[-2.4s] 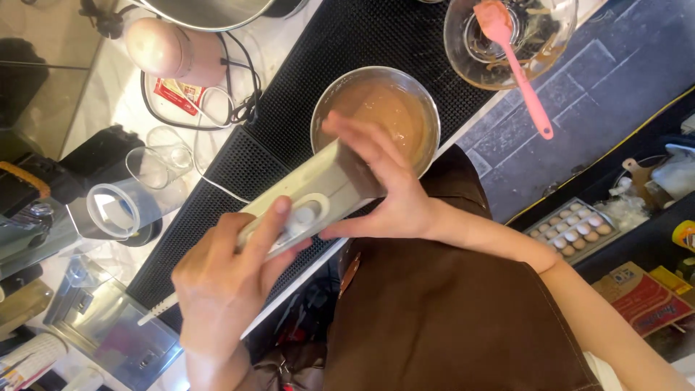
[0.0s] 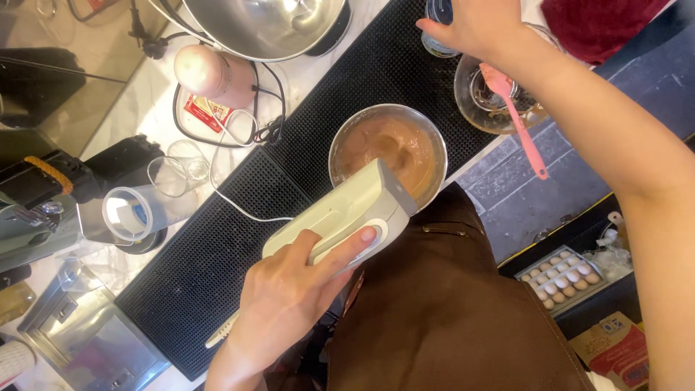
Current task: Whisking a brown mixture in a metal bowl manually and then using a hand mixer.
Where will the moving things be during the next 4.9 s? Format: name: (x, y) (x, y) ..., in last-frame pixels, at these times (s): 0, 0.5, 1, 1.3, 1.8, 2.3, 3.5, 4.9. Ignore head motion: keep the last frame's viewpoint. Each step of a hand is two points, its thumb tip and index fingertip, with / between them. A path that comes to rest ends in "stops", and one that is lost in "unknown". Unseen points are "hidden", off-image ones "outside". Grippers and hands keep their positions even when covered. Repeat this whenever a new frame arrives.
white electric hand mixer: (342, 220) (339, 217) (342, 207) (337, 232) (367, 215) (346, 219) (339, 235) (355, 224)
left hand: (349, 269)/(369, 226) (348, 267)/(370, 228) (353, 253)/(365, 207) (344, 280)/(362, 239) (368, 264)/(387, 223) (354, 267)/(315, 192) (348, 279)/(320, 225) (356, 270)/(330, 211)

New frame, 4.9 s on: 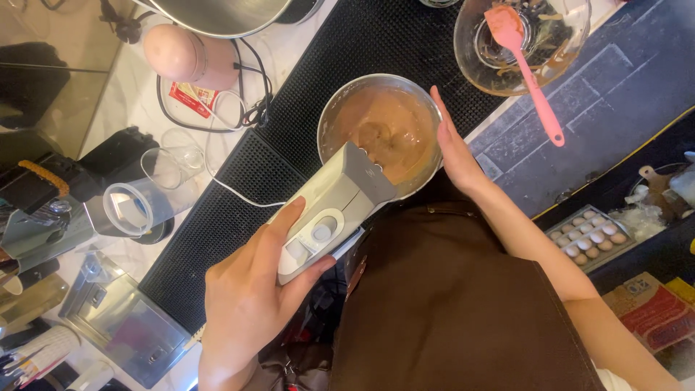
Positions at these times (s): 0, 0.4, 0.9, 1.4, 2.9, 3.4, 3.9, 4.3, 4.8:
white electric hand mixer: (326, 212) (314, 220) (322, 231) (314, 197) (311, 208) (334, 190) (342, 224) (311, 213) (332, 193)
left hand: (331, 260)/(295, 200) (314, 267)/(276, 212) (329, 283)/(296, 225) (326, 245)/(286, 191) (331, 258)/(293, 199) (354, 248)/(322, 183) (358, 281)/(331, 215) (332, 263)/(294, 204) (357, 249)/(322, 188)
right hand: (442, 122)/(435, 90) (432, 134)/(434, 100) (455, 125)/(439, 96) stops

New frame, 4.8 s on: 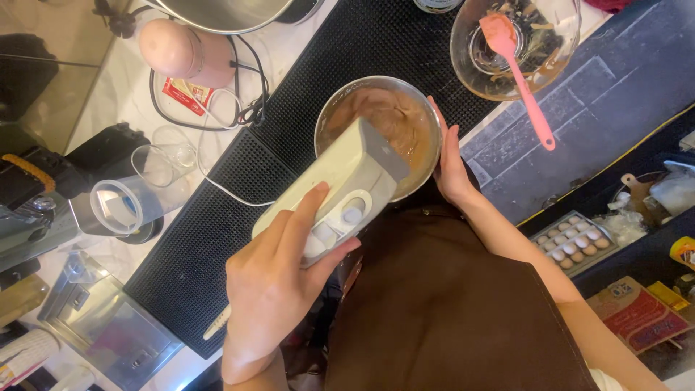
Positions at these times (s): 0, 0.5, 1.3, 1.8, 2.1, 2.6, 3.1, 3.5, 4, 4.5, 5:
white electric hand mixer: (333, 192) (350, 209) (342, 196) (342, 223) (323, 199) (349, 210) (328, 235) (332, 190) (348, 217) (313, 232) (304, 214)
left hand: (357, 249)/(323, 187) (369, 271)/(343, 206) (364, 254)/(330, 189) (359, 282)/(334, 216) (346, 255)/(311, 194) (367, 272)/(341, 206) (344, 289)/(316, 225) (352, 244)/(316, 182) (363, 282)/(343, 213) (329, 279)/(297, 217) (328, 262)/(290, 202)

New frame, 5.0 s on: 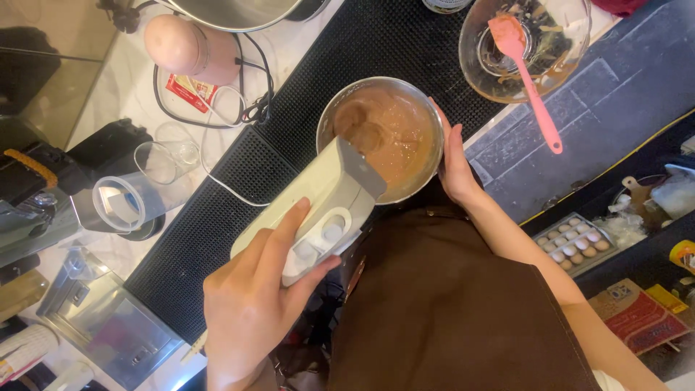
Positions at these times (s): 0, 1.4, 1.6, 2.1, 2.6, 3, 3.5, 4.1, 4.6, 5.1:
white electric hand mixer: (313, 210) (312, 229) (337, 227) (308, 231) (310, 205) (315, 238) (305, 235) (305, 228) (274, 215) (266, 185)
left hand: (336, 259)/(299, 197) (312, 281)/(312, 218) (330, 288)/(337, 221) (309, 282)/(304, 217) (319, 256)/(305, 190) (344, 272)/(318, 223) outside (353, 301)/(285, 214) (335, 252)/(290, 195) (297, 235)/(276, 177)
right hand: (459, 125)/(430, 100) (460, 126)/(430, 101) (459, 126)/(429, 101) (457, 124)/(428, 101) (426, 176)/(456, 113) (377, 270)/(376, 142) (363, 245)/(381, 164) (354, 246)/(411, 179) (344, 257)/(410, 207) (465, 148)/(477, 121)

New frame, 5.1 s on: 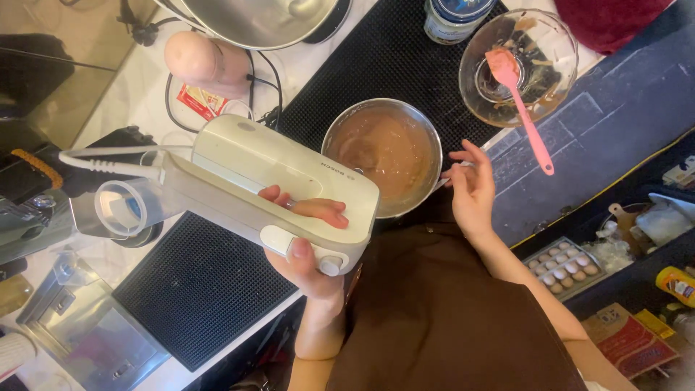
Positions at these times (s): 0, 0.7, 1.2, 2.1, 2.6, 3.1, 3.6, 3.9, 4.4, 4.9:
white electric hand mixer: (271, 193) (290, 161) (324, 189) (320, 183) (302, 154) (324, 188) (288, 159) (289, 191) (326, 151) (287, 176)
left hand: (300, 240)/(279, 187) (327, 208)/(303, 153) (354, 247)/(338, 189) (343, 239)/(332, 183) (346, 210)/(319, 157) (353, 247)/(337, 190) (327, 216)/(305, 160) (310, 247)/(300, 193) (367, 220)/(347, 158) (322, 231)/(303, 174)
right hand: (455, 169)/(465, 144) (439, 169)/(439, 143) (437, 183)/(445, 150) (436, 183)/(444, 150) (436, 184)/(443, 152) (436, 185)/(446, 152) (435, 183)/(442, 152) (435, 183)/(441, 152) stops

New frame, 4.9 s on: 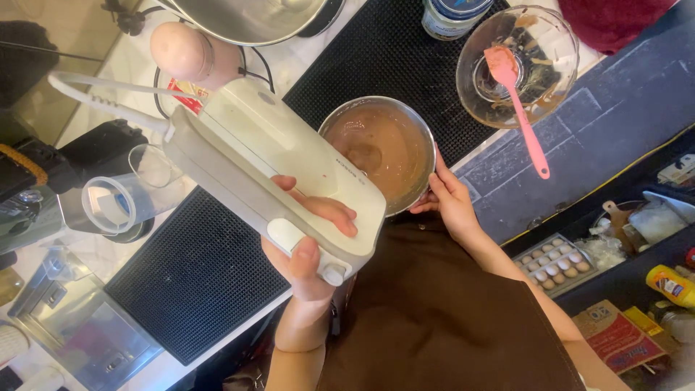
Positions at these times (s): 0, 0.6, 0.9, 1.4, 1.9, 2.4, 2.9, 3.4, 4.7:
white electric hand mixer: (277, 179) (312, 152) (267, 159) (311, 163) (271, 179) (314, 161) (267, 191) (313, 167) (297, 147)
left hand: (313, 238)/(294, 176) (356, 219)/(337, 154) (305, 208)/(285, 152) (344, 227)/(331, 160) (304, 234)/(289, 174) (352, 231)/(344, 174) (298, 246)/(286, 189) (355, 242)/(343, 180) (347, 218)/(326, 154)

